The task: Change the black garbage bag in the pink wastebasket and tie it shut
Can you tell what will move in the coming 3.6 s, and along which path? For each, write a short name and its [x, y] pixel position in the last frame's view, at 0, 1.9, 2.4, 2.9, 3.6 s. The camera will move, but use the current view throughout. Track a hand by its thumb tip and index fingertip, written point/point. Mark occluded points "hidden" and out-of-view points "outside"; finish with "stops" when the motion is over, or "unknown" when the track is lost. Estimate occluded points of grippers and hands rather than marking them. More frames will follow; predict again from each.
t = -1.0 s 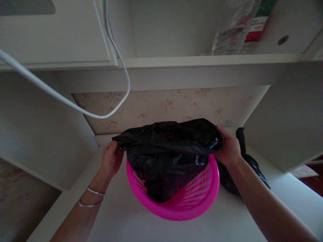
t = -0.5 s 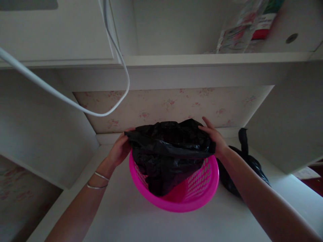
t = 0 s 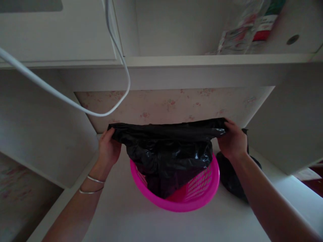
black garbage bag: [169, 153] hidden [97, 214] hidden [111, 196]

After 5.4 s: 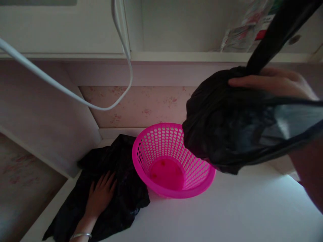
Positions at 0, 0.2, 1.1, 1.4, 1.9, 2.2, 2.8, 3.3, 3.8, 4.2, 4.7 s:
black garbage bag with trash: hidden hidden [168, 164] [168, 170] [168, 169] [169, 168] [171, 166] [172, 155] [170, 151] [172, 150] [174, 150]
left hand: [110, 186]/[116, 177] [110, 187]/[116, 178] [111, 178]/[110, 172] [111, 169]/[112, 166] [167, 160]/[167, 155] [162, 153]/[167, 154] [163, 154]/[165, 151] [146, 144]/[149, 142] [124, 130]/[122, 128] [132, 150]/[132, 142] [142, 145]/[145, 145]

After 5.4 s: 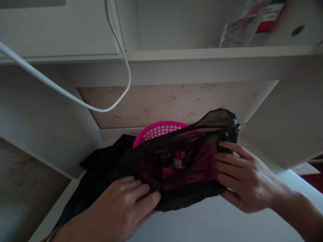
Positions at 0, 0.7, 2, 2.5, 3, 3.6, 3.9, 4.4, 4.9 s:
black garbage bag with trash: [182, 165] [174, 162] hidden hidden [173, 156] stops
left hand: [151, 203]/[159, 199] [137, 170]/[134, 169] unknown
right hand: [218, 181]/[217, 183] [219, 155]/[215, 159] unknown

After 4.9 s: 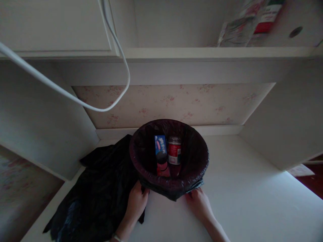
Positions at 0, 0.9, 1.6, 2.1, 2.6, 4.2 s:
black garbage bag with trash: [169, 159] [169, 159] [167, 177] [167, 180] [171, 181] [169, 163]
pink wastebasket: [169, 161] [169, 161] [167, 179] [167, 182] [169, 184] [167, 187]
left hand: [146, 187]/[148, 184] [147, 180]/[147, 173] [140, 196]/[141, 189] [130, 204]/[137, 201] unknown
right hand: [187, 190]/[183, 192] [192, 176]/[187, 172] [191, 195]/[184, 191] [212, 196]/[202, 189] [240, 198]/[219, 185] [203, 150]/[197, 148]

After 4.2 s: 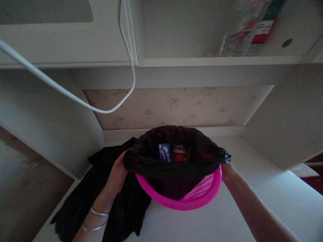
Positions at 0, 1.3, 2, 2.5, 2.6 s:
left hand: [137, 158]/[136, 150] [110, 146]/[111, 143] [112, 148]/[109, 145] [135, 159]/[135, 135] [155, 161]/[154, 131]

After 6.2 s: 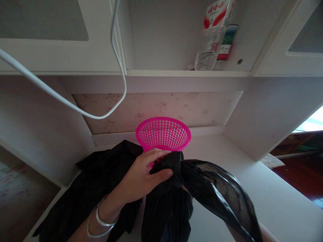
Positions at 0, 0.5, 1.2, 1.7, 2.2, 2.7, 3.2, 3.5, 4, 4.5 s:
black garbage bag with trash: [171, 198] [159, 189] [160, 191] [165, 187] [165, 186] [163, 188] [163, 193] [165, 204] [166, 201] [171, 202]
left hand: [173, 172]/[173, 159] [115, 149]/[112, 148] [106, 158]/[101, 153] [107, 157]/[104, 148] [111, 160]/[114, 148] [114, 161]/[116, 151] [124, 155]/[124, 162] [143, 158]/[140, 173] [155, 169]/[150, 170] [176, 198]/[171, 160]

